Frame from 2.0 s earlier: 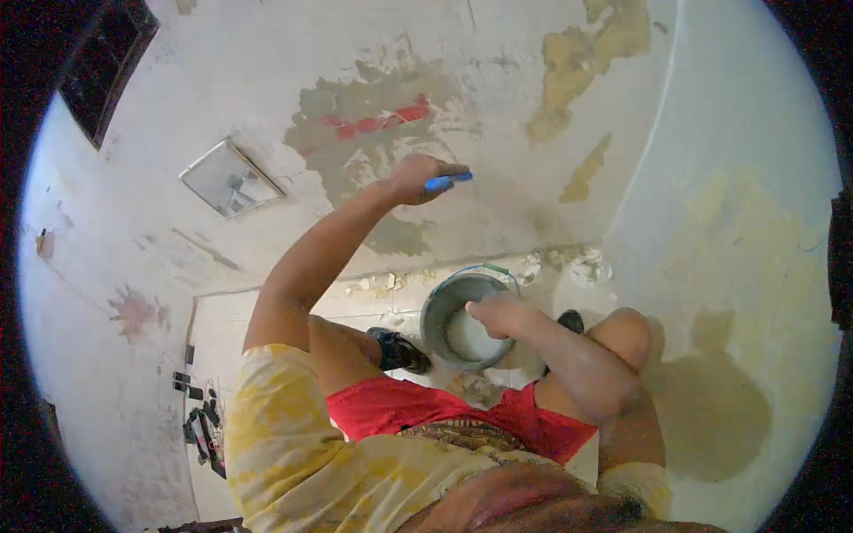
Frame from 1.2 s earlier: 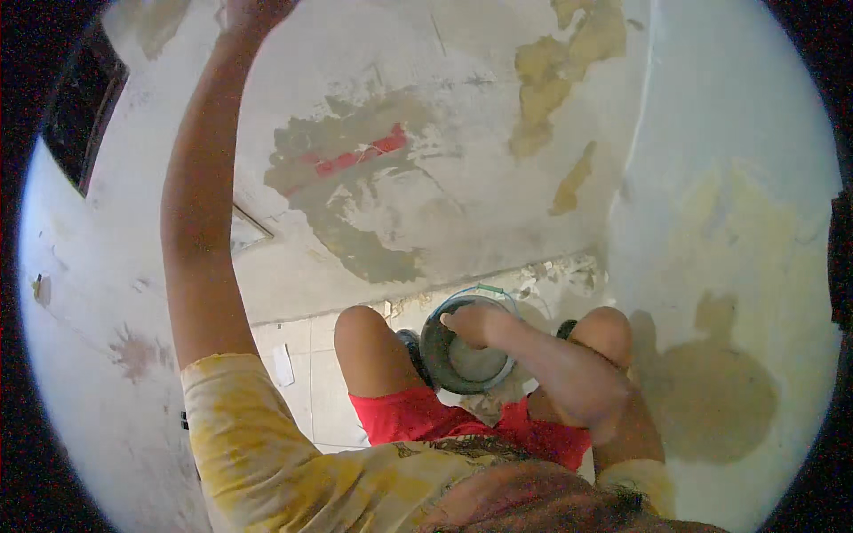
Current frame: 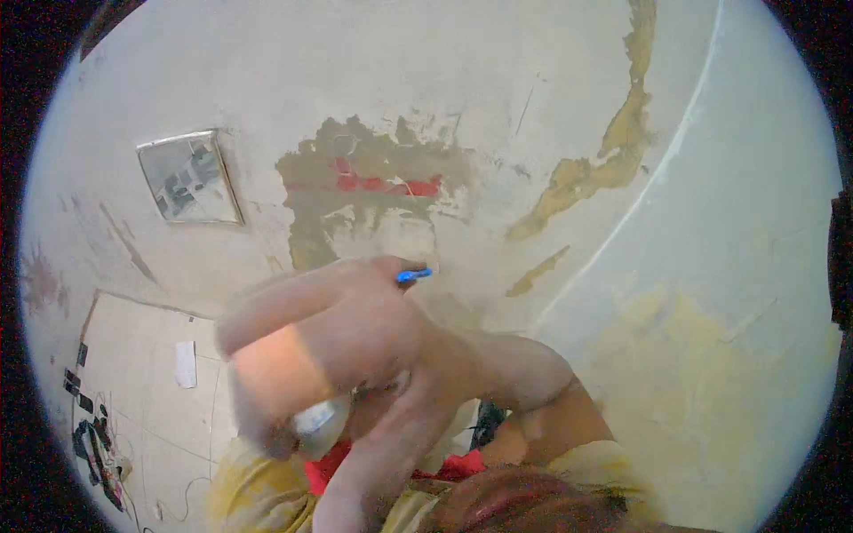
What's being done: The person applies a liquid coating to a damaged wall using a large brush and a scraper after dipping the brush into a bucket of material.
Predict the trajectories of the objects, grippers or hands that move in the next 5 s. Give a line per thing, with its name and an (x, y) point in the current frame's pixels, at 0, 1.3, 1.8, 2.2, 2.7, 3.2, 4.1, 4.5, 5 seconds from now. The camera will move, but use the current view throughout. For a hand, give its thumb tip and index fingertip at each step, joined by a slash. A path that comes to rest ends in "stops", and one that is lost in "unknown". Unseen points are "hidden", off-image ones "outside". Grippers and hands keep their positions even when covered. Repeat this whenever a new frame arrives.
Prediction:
wide paintbrush with blue handle: (413, 274) hidden (399, 276) (422, 321) (482, 293) (460, 301) (452, 321) (437, 333) (449, 332)
left hand: (411, 282)/(421, 270) (403, 292)/(411, 277) (414, 285)/(420, 269) (421, 328)/(424, 304) (286, 429)/(296, 427) (265, 399)/(286, 406) (254, 394)/(280, 404) (258, 396)/(281, 400) (256, 400)/(291, 412)
right hand: outside/(302, 426) outside/(274, 488) (447, 323)/(461, 286) (437, 335)/(442, 313) (492, 309)/(502, 299) (477, 318)/(487, 308) (475, 329)/(482, 315) (467, 337)/(474, 326) (472, 336)/(477, 326)

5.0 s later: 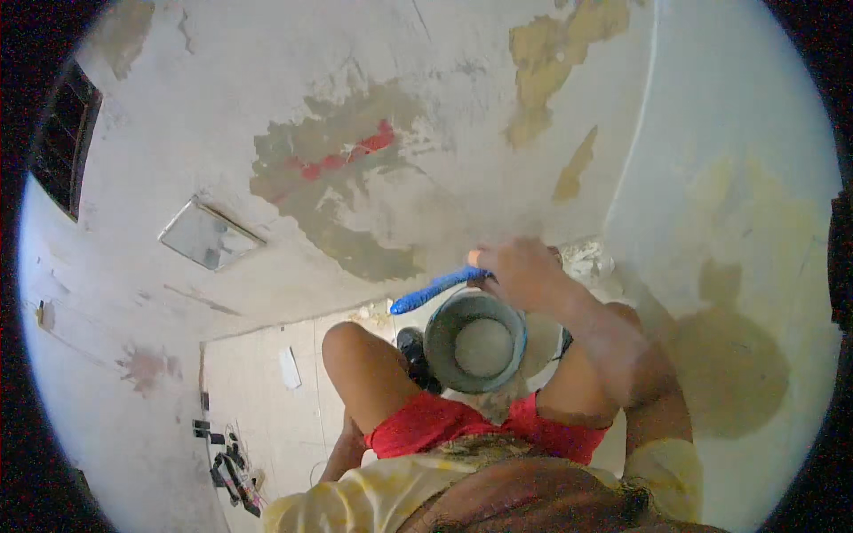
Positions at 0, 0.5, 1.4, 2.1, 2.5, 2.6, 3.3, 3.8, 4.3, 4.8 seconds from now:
wide paintbrush with blue handle: (448, 284) (448, 289) (506, 182) (485, 250) (491, 306) (482, 327) (489, 331) (490, 335) (494, 335) (474, 335)
scraper with paint-stained reddish handle: hidden hidden (506, 252) (497, 342) (379, 258) (382, 268) (427, 253) (426, 255) (429, 254) (432, 251)
left hand: (324, 387)/(362, 387) (321, 380)/(355, 377) (508, 275)/(499, 273) (485, 364)/(486, 364) (374, 287)/(388, 266) (367, 283)/(377, 286) (411, 281)/(419, 274) (410, 278)/(414, 277) (412, 283)/(417, 279) (413, 274)/(417, 275)
right hand: (477, 281)/(481, 268) (473, 281)/(480, 266) (507, 189)/(507, 206) (493, 265)/(501, 255) (486, 318)/(497, 309) (474, 341)/(485, 327) (485, 338)/(479, 327) (485, 345)/(482, 333) (487, 337)/(496, 328) (471, 333)/(476, 328)

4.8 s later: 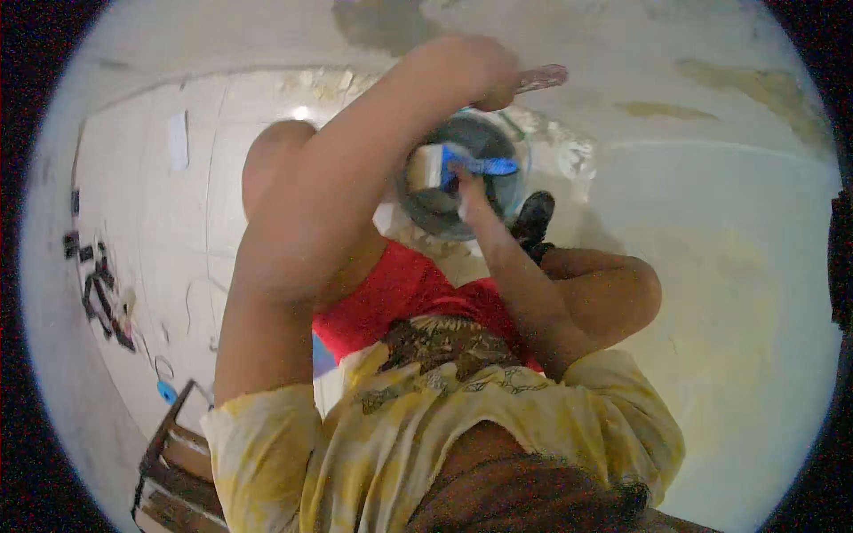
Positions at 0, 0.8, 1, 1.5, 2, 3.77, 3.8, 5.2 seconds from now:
wide paintbrush with blue handle: (453, 167) (706, 90) (698, 93) (720, 105) (727, 137) (680, 105) (682, 107) (696, 132)
scraper with paint-stained reddish handle: (537, 79) (531, 70) (552, 126) (531, 144) (527, 156) (546, 174) (547, 173) (540, 171)
left hand: (490, 85)/(484, 85) (501, 83)/(473, 81) (514, 137)/(487, 126) (504, 157)/(473, 141) (499, 168)/(472, 152) (522, 184)/(498, 164) (522, 183)/(498, 164) (509, 180)/(491, 164)
right hand: (454, 165)/(455, 159) (694, 82)/(703, 65) (690, 79)/(704, 58) (712, 99)/(724, 91) (726, 126)/(730, 131) (666, 98)/(678, 84) (670, 105)/(681, 90) (694, 124)/(696, 117)

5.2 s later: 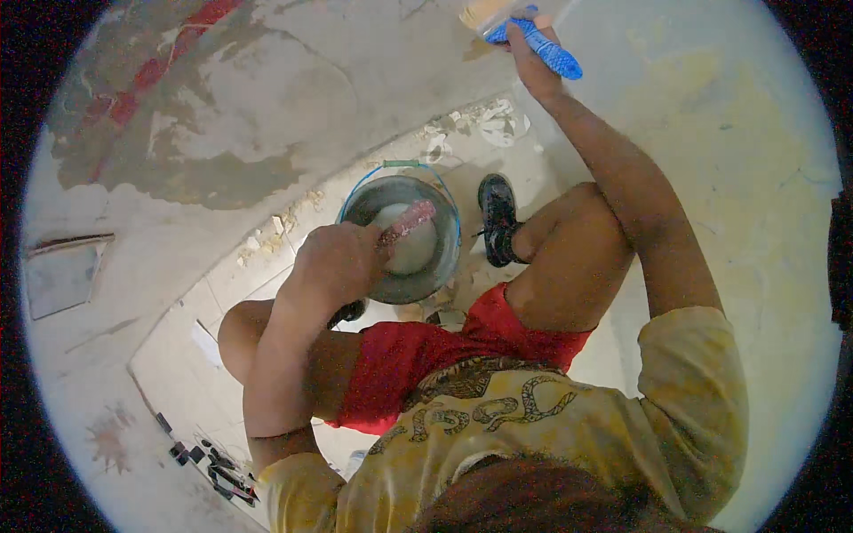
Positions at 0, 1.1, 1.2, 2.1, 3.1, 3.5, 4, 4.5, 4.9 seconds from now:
wide paintbrush with blue handle: (524, 29) outside outside (514, 62) (387, 77) (512, 25) (466, 18) (350, 71) (475, 20)
scraper with paint-stained reddish handle: (407, 223) (412, 223) (418, 223) (407, 223) (432, 230) (404, 238) (415, 237) (428, 236) (415, 236)
left hand: (384, 255)/(371, 250) (379, 253)/(371, 256) (384, 253)/(374, 255) (382, 256)/(368, 257) (392, 263)/(390, 262) (373, 276)/(366, 274) (376, 273)/(374, 270) (390, 269)/(385, 269) (384, 270)/(375, 268)
right hand: (513, 26)/(513, 16) outside outside (499, 63)/(502, 58) (389, 94)/(378, 84) (505, 35)/(504, 20) (448, 15)/(455, 10) (353, 88)/(342, 73) (468, 28)/(466, 14)

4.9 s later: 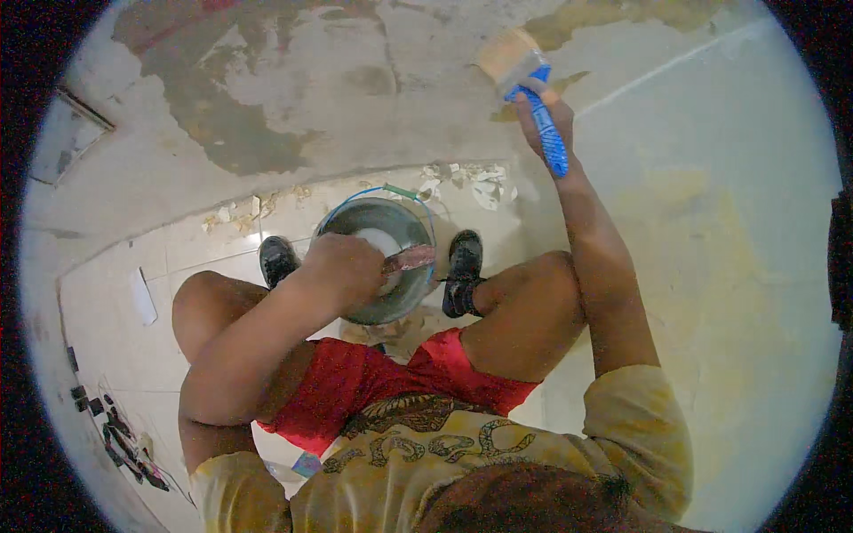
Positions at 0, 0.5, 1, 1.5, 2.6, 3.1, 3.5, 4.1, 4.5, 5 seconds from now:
wide paintbrush with blue handle: (528, 91) (580, 118) (582, 72) (578, 89) (655, 83) (583, 136) (608, 107) (697, 21) (582, 119) hidden
scraper with paint-stained reddish handle: (408, 259) (409, 261) (410, 263) (402, 258) (406, 257) (405, 256) (413, 252) (410, 242) (416, 238) (431, 236)
left hand: (369, 280)/(359, 277) (372, 281)/(358, 279) (378, 278)/(363, 278) (373, 278)/(353, 276) (378, 276)/(358, 273) (375, 279)/(354, 275) (384, 271)/(365, 267) (382, 263)/(370, 255) (393, 256)/(378, 243) (393, 248)/(397, 241)
right hand: (519, 95)/(523, 83) (572, 105)/(578, 101) (572, 63)/(584, 54) (571, 88)/(581, 80) (652, 72)/(665, 70) (578, 122)/(581, 121) (605, 89)/(603, 92) (699, 17)/(707, 17) (575, 105)/(575, 107) unknown

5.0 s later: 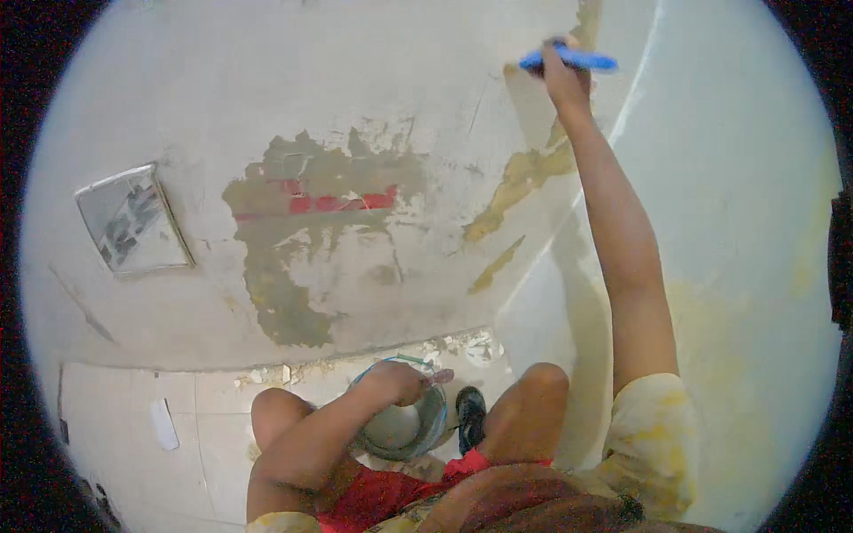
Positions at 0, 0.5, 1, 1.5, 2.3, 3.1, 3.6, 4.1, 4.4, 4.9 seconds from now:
wide paintbrush with blue handle: (560, 60) (275, 82) (587, 26) outside outside outside outside (644, 78) (597, 137) (548, 256)
scraper with paint-stained reddish handle: (439, 377) (437, 376) (424, 372) (419, 373) (406, 362) (408, 370) (410, 363) (421, 375) (416, 379) (430, 384)
left hand: (413, 389)/(414, 386) (421, 388)/(407, 386) (402, 389)/(392, 387) (395, 391)/(391, 388) (396, 382)/(380, 377) (405, 378)/(380, 386) (412, 374)/(388, 380) (417, 382)/(398, 384) (413, 386)/(386, 393) (402, 396)/(386, 395)
right hand: (542, 48)/(540, 50) (260, 101)/(251, 81) (581, 16)/(586, 11) outside outside outside outside (637, 68)/(642, 60) (592, 143)/(597, 141) (529, 244)/(537, 244)

